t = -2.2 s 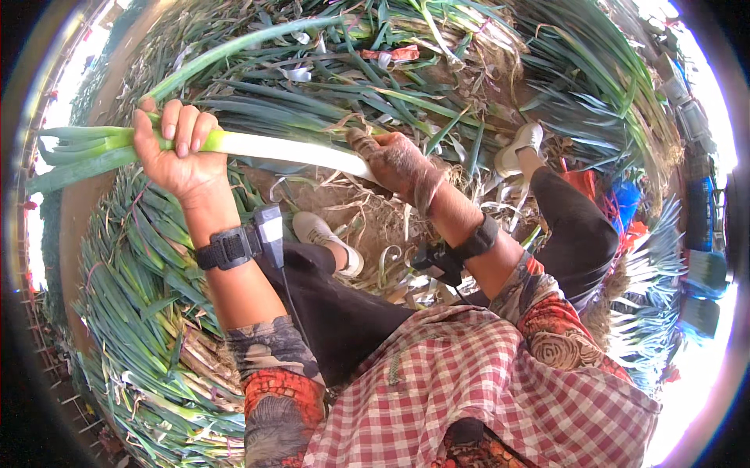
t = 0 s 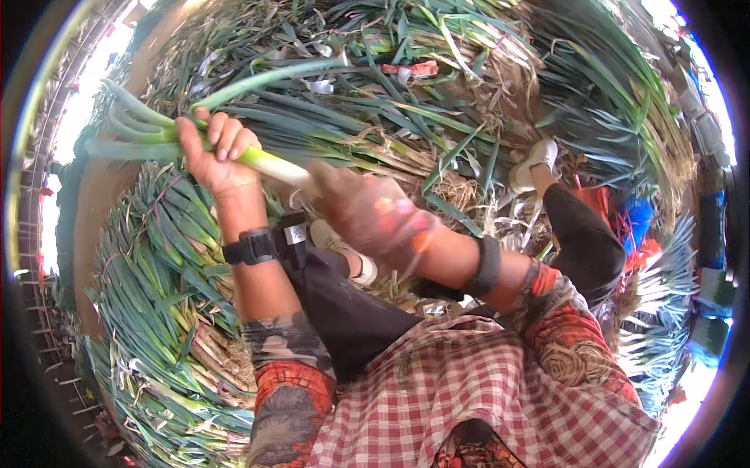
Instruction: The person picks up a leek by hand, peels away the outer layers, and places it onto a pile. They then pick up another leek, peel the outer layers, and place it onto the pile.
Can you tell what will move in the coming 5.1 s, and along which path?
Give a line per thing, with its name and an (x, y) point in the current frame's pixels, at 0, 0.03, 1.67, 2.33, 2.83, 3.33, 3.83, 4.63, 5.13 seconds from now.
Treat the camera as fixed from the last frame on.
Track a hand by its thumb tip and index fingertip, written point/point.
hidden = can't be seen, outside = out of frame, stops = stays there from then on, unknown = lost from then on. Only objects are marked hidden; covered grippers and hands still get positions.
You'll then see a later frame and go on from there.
leek with white stalk and green leaves: (260, 161) (262, 163) (658, 379) hidden hidden hidden hidden hidden hidden
leek with white stalk and green leaves: hidden hidden hidden hidden (374, 145) (377, 123) (352, 105) (324, 86) (299, 75)
left hand: (180, 122)/(202, 115) (185, 120)/(208, 114) (310, 118)/(302, 117) (256, 113)/(273, 107) (232, 159)/(250, 153) (266, 144)/(281, 137) (317, 91)/(356, 85) (416, 168)/(415, 168) (266, 84)/(301, 66)
right hand: (318, 208)/(321, 179) (331, 216)/(335, 192) (645, 370)/(635, 380) (648, 211)/(638, 201) (422, 164)/(424, 156) (412, 179)/(407, 174) (431, 240)/(418, 212) (409, 210)/(410, 187) (404, 189)/(421, 171)

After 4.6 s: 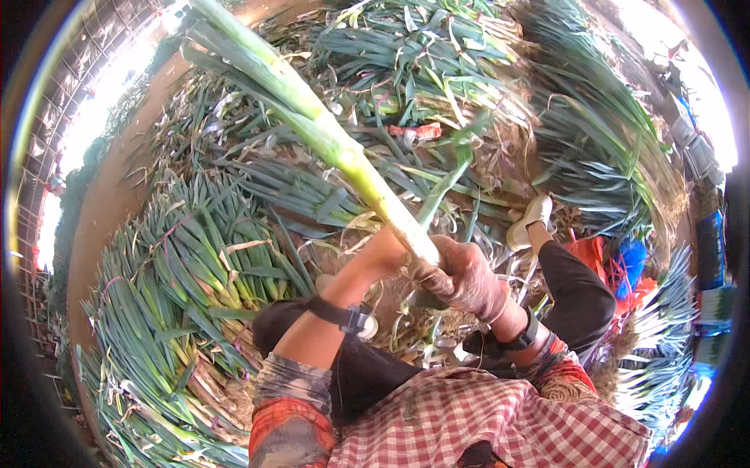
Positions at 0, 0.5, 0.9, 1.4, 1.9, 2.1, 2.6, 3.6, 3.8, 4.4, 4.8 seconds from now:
leek with white stalk and green leaves: (347, 158) (324, 144) (320, 145) (365, 85) (334, 122) (330, 141) (324, 162) (311, 198) (315, 196) (294, 207) (301, 206)
left hand: (423, 234)/(422, 234) (297, 151)/(327, 137) (299, 142)/(327, 146) (430, 270)/(425, 272) (337, 129)/(336, 122) (335, 142)/(330, 149) (291, 153)/(301, 148) (261, 156)/(293, 134) (266, 152)/(297, 132) (208, 162)/(246, 147) (211, 166)/(249, 152)
right hand: (416, 274)/(418, 252) (411, 253)/(427, 237) (383, 281)/(389, 273) (436, 224)/(451, 198) (427, 251)/(442, 230) (425, 251)/(436, 226) (434, 255)/(444, 238) (348, 234)/(360, 219) (371, 234)/(383, 186) (461, 252)/(455, 252) (477, 300)/(479, 293)

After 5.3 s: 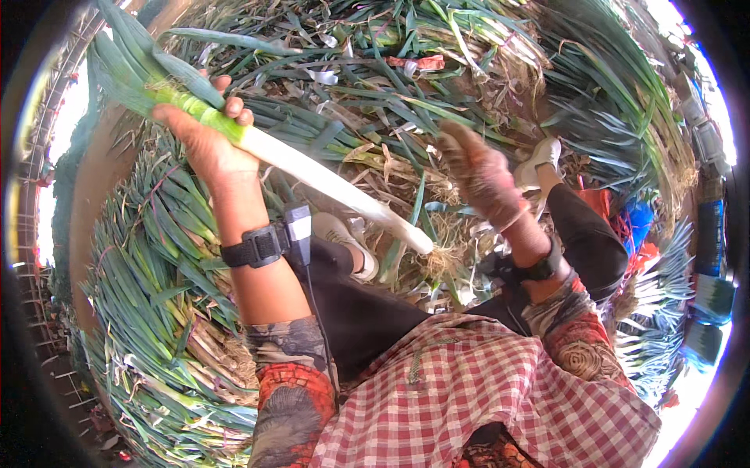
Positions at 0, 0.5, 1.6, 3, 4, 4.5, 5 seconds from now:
leek with white stalk and green leaves: (264, 145) (284, 144) (347, 146) (297, 130) (291, 124) (287, 123) (309, 131)
left hand: (151, 116)/(206, 75) (181, 110)/(245, 70) (302, 57)/(319, 83) (217, 58)/(245, 77) (240, 79)/(243, 104) (232, 84)/(242, 106) (203, 105)/(212, 109)
right hand: (440, 165)/(442, 137) (323, 167)/(321, 166) (364, 185)/(363, 178) (373, 202)/(371, 168) (402, 118)/(406, 129) (381, 136)/(383, 127) (515, 154)/(515, 151)

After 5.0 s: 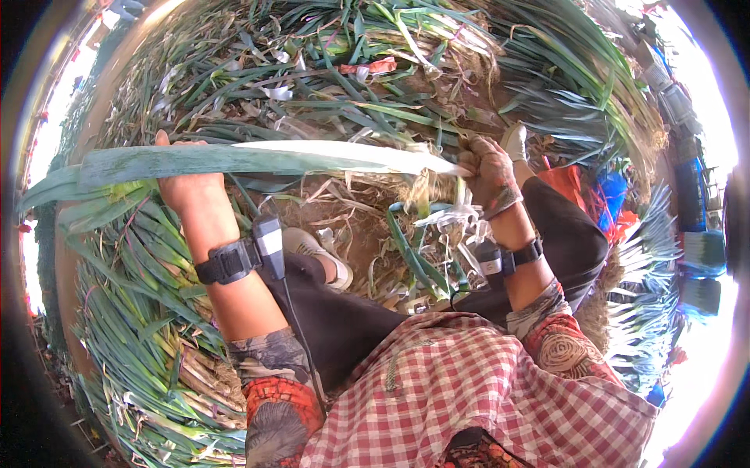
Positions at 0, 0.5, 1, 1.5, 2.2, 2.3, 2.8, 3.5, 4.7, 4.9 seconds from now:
leek with white stalk and green leaves: (258, 150) (263, 160) (237, 158) (242, 138) (242, 152) (242, 153) (245, 151) (266, 154) (657, 166) (699, 270)
left hand: (159, 136)/(167, 139) (171, 111)/(173, 140) (157, 123)/(163, 133) (202, 98)/(198, 102) (175, 104)/(180, 124) (180, 100)/(182, 119) (201, 103)/(198, 118) (174, 122)/(202, 110) (458, 294)/(444, 289) (518, 295)/(500, 287)
right hand: (469, 143)/(469, 140) (416, 168)/(396, 168) (504, 225)/(513, 214) (361, 205)/(362, 173) (355, 204)/(362, 190) (364, 208)/(368, 196) (424, 172)/(433, 151) (425, 287)/(419, 271) (624, 223)/(612, 213) (676, 276)/(676, 270)

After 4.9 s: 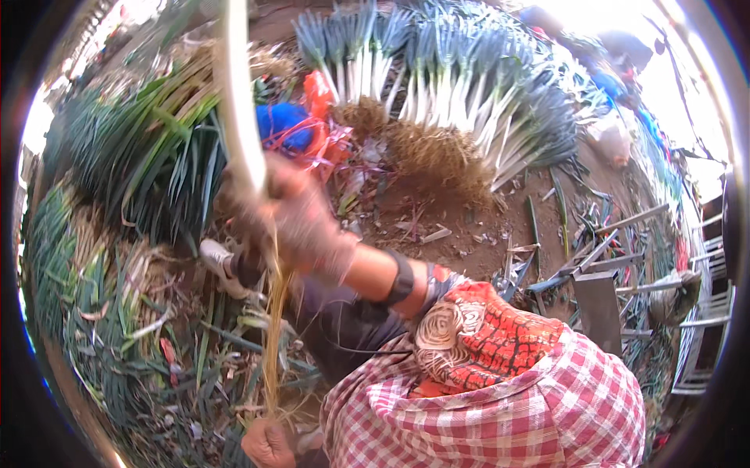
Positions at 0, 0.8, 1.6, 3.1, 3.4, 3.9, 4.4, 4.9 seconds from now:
leek with white stalk and green leaves: hidden hidden (206, 449) outside (157, 439) outside (147, 463) outside
left hand: (273, 423)/(274, 421) (267, 422)/(269, 419) outside outside (255, 433)/(259, 430) outside (218, 439)/(226, 435) outside
right hand: (235, 189)/(238, 174) (420, 208)/(427, 207) (226, 385)/(230, 381) (278, 462)/(261, 450) (209, 428)/(187, 420) (250, 442)/(224, 448) (208, 457)/(191, 449) (239, 441)/(246, 443)

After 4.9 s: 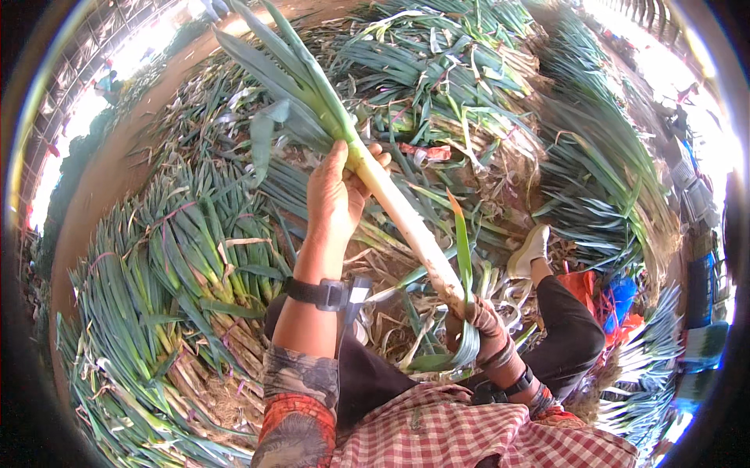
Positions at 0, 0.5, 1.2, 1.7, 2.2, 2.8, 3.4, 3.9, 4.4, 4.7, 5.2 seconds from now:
leek with white stalk and green leaves: (361, 161) (360, 176) (364, 147) (368, 155) (402, 133) (313, 157) (313, 183) (278, 184) (262, 188) (269, 176) (285, 172)
left hand: (340, 142)/(360, 142) (342, 166)/(350, 156) (345, 157)/(315, 127) (406, 214)/(404, 205) (404, 196)/(408, 194) (339, 145)/(334, 150) (307, 147)/(295, 150) (267, 151)/(250, 160) (254, 156)/(239, 165) (277, 146)/(264, 156) (305, 154)/(310, 185)
right hand: (469, 309)/(448, 304) (425, 312)/(422, 303) (435, 289)/(445, 272) (444, 274)/(459, 259) (442, 268)/(451, 253) (431, 263)/(423, 249) (413, 258)/(402, 231) (463, 305)/(476, 282) (468, 309)/(476, 298) (472, 242)/(474, 235) (376, 194)/(372, 221)

